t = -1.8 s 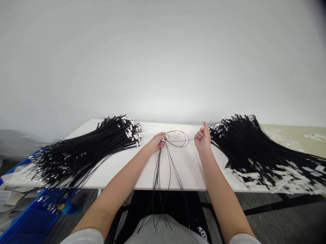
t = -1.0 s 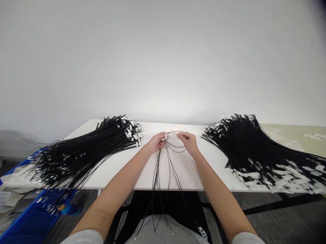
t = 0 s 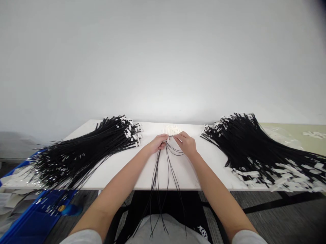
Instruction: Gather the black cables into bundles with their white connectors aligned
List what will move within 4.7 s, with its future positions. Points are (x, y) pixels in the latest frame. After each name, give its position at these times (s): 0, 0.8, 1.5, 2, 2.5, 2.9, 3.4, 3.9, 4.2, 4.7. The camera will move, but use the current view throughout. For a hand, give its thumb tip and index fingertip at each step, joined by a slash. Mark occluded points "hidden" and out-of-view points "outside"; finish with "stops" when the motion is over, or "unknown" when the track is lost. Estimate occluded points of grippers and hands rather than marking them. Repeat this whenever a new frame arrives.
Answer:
right hand: (176, 138)/(175, 137) (175, 138)/(173, 139) (175, 137)/(174, 137) (170, 142)/(166, 144) (170, 142)/(166, 144) (172, 139)/(169, 139) (203, 126)/(201, 126) (190, 131)/(191, 132) (179, 138)/(181, 141) (180, 138)/(183, 141)

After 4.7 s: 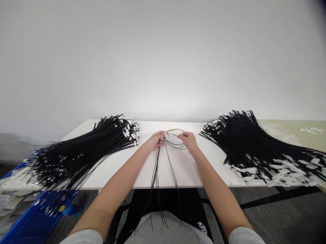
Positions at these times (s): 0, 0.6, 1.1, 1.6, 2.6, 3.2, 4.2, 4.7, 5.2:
left hand: (166, 133)/(165, 134) (167, 134)/(166, 136) (169, 136)/(168, 138) (169, 136)/(168, 139) (161, 128)/(161, 130) (163, 130)/(162, 132) stops
right hand: (179, 136)/(182, 139) (179, 135)/(181, 138) (174, 136)/(173, 136) (173, 137)/(173, 138) (169, 142)/(167, 144) (190, 126)/(189, 127) (177, 133)/(177, 134) stops

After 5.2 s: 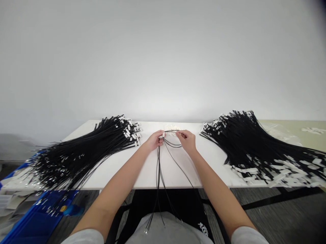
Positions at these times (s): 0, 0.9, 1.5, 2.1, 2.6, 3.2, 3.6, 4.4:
right hand: (178, 133)/(177, 134) (178, 133)/(176, 134) (177, 134)/(175, 134) (177, 134)/(175, 135) (177, 135)/(176, 135) (174, 136)/(173, 138) (174, 137)/(173, 138) (172, 140)/(169, 138)

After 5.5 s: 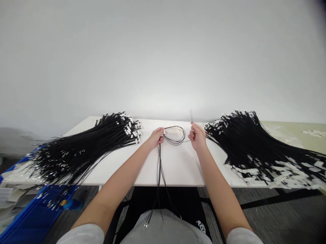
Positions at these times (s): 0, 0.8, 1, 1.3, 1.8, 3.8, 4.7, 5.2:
bunch of black cables with white connectors: (164, 140) (165, 140) (164, 140) (165, 141) (165, 142) (160, 138) (158, 135) (158, 135)
left hand: (165, 128)/(164, 132) (166, 129)/(165, 132) (166, 129)/(166, 133) (168, 131)/(168, 135) (169, 132)/(168, 136) (159, 126)/(160, 129) stops
right hand: (193, 124)/(192, 124) (177, 133)/(178, 138) (177, 133)/(178, 137) (176, 134)/(174, 134) (174, 135)/(173, 136) unknown

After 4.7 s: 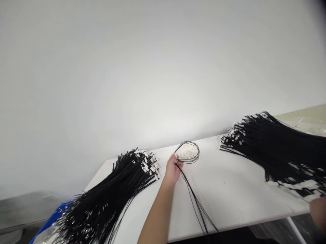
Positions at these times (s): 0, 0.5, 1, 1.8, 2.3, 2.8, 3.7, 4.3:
bunch of black cables with white connectors: (179, 165) (179, 165) (183, 167) (185, 175) stops
left hand: (175, 155)/(176, 157) (175, 154)/(176, 156) (180, 155)/(181, 158) (184, 156)/(183, 162) (183, 155)/(183, 160) (181, 154)/(182, 160) (184, 158)/(185, 162) (184, 158)/(185, 163)

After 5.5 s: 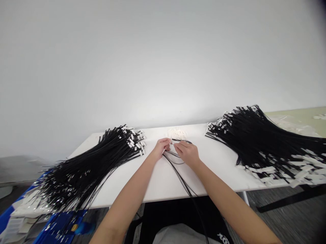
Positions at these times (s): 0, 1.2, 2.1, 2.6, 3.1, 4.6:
left hand: (171, 140)/(171, 144) (164, 134)/(164, 139) (164, 134)/(163, 141) (164, 134)/(165, 139) (166, 135)/(164, 141) (168, 137)/(166, 141)
right hand: (177, 146)/(175, 149) (170, 154)/(169, 156) (179, 144)/(175, 145) (205, 128)/(201, 128) (184, 138)/(184, 140) (180, 145)/(178, 147)

